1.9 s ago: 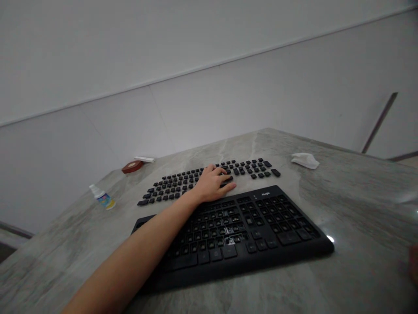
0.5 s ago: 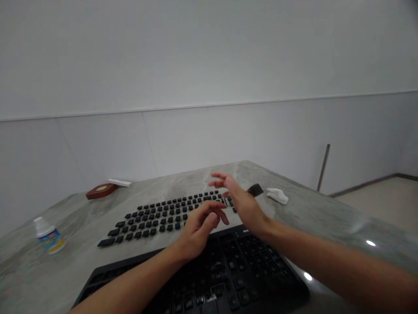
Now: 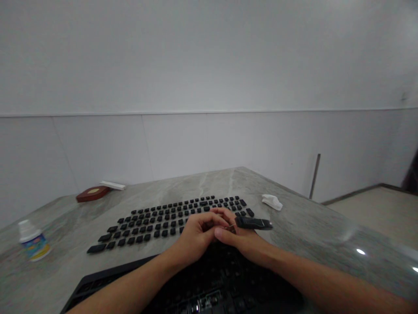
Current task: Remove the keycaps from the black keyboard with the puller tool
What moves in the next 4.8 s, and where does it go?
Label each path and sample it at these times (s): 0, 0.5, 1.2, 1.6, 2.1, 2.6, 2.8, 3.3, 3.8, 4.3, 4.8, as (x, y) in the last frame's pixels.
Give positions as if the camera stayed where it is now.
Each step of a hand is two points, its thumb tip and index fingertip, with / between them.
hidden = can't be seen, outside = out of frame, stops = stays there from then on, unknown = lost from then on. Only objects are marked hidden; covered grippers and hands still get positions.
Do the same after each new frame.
black keycap puller tool: (253, 223) (246, 211) (257, 251) (271, 280) (275, 277) (271, 266) (274, 273) (280, 268) (285, 286) (283, 284) (274, 274)
left hand: (227, 231)/(228, 233) (216, 227)/(218, 233) (218, 282)/(220, 284) (220, 281)/(221, 285) (221, 288)/(224, 288) (221, 283)/(224, 284) (220, 283)/(225, 287) (224, 283)/(227, 287) (226, 292)/(230, 296) (225, 289)/(230, 293) (225, 284)/(232, 289)
right hand: (214, 230)/(209, 212) (227, 215)/(220, 221) (237, 281)/(228, 281) (235, 300)/(240, 306) (241, 308)/(252, 304) (237, 289)/(241, 300) (240, 293)/(234, 292) (249, 290)/(244, 302) (255, 313)/outside (254, 313)/outside (246, 300)/(256, 307)

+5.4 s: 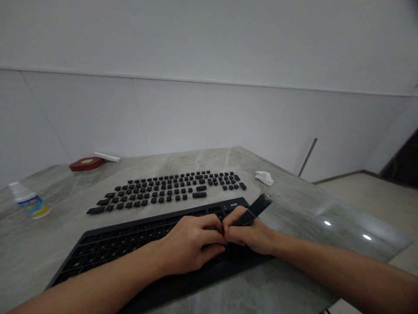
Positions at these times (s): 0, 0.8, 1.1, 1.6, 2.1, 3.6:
black keycap puller tool: (252, 212) (252, 212) (259, 205) (275, 207) (241, 238) (211, 194)
left hand: (222, 249)/(227, 249) (224, 247)/(224, 252) (227, 243)/(231, 248) (217, 243)/(232, 219) (215, 220)/(216, 210) (190, 201)/(197, 195)
right hand: (228, 239)/(238, 245) (229, 235)/(240, 240) (233, 228)/(245, 235) (240, 205)/(238, 212) (221, 219)/(214, 213) (219, 196)/(219, 194)

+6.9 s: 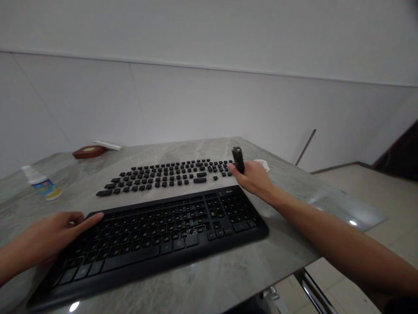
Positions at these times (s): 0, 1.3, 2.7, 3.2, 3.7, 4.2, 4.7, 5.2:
black keycap puller tool: (238, 160) (246, 182) (250, 182) (241, 181) (260, 174) (251, 199) (249, 200) (254, 204)
right hand: (229, 165)/(237, 178) (220, 198)/(234, 200) (223, 195)/(234, 201) (225, 197)/(238, 204) (236, 199)/(234, 204) (235, 226)/(231, 229) (234, 228)/(228, 230) (241, 239)/(239, 239)

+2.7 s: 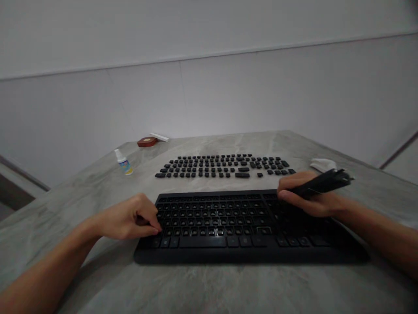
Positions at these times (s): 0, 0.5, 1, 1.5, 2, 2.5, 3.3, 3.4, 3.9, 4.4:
black keycap puller tool: (320, 184) (305, 181) (344, 175) (322, 204) (318, 206) (327, 212) (348, 255) (346, 250) (341, 240) (328, 221)
right hand: (278, 194)/(290, 203) (282, 197)/(297, 207) (304, 201)/(296, 206) (299, 232)/(291, 233) (296, 233)/(286, 234) (308, 249)/(302, 247) (301, 253)/(309, 256) (306, 254)/(310, 256) (310, 261)/(317, 260) (307, 258)/(315, 251)

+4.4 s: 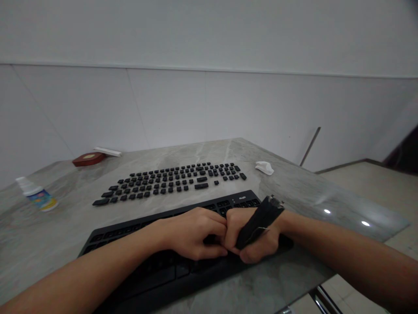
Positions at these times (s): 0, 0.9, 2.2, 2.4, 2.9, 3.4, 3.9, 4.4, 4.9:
black keycap puller tool: (260, 222) (257, 226) (262, 224) (269, 236) (252, 211) (254, 211) (257, 199) (269, 184) (277, 168)
left hand: (227, 253)/(224, 253) (223, 247)/(224, 250) (229, 243)/(232, 247) (229, 244)/(231, 248) (230, 264)/(236, 258) (231, 259)/(231, 258) (230, 242)/(230, 243) (215, 224)/(224, 214) (231, 246)/(232, 245)
right hand: (247, 264)/(253, 254) (240, 259)/(248, 253) (247, 262)/(252, 258) (252, 264)/(258, 259) (243, 260)/(249, 249) (238, 257)/(248, 248) (237, 237)/(249, 230) (241, 202)/(232, 208) (240, 182)/(237, 184)

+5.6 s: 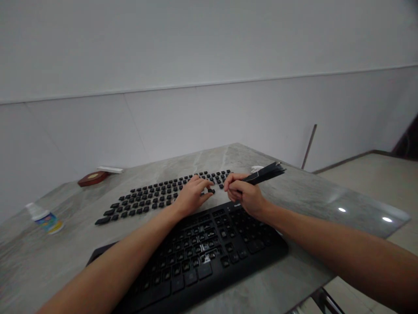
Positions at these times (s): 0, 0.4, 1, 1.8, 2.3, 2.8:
black keycap puller tool: (263, 174) (245, 182) (223, 193) (222, 194) (245, 187) (246, 196)
small black keycap: (212, 191) hidden hidden hidden hidden (204, 200)
left hand: (210, 195)/(212, 189) (211, 200)/(209, 201) (208, 203)/(208, 203) (208, 202)/(207, 203) (209, 199)/(210, 196) unknown
right hand: (229, 189)/(226, 192) (226, 190)/(221, 193) (221, 196)/(207, 191) (222, 196)/(210, 195) (219, 186)/(212, 188) (228, 205)/(218, 242)

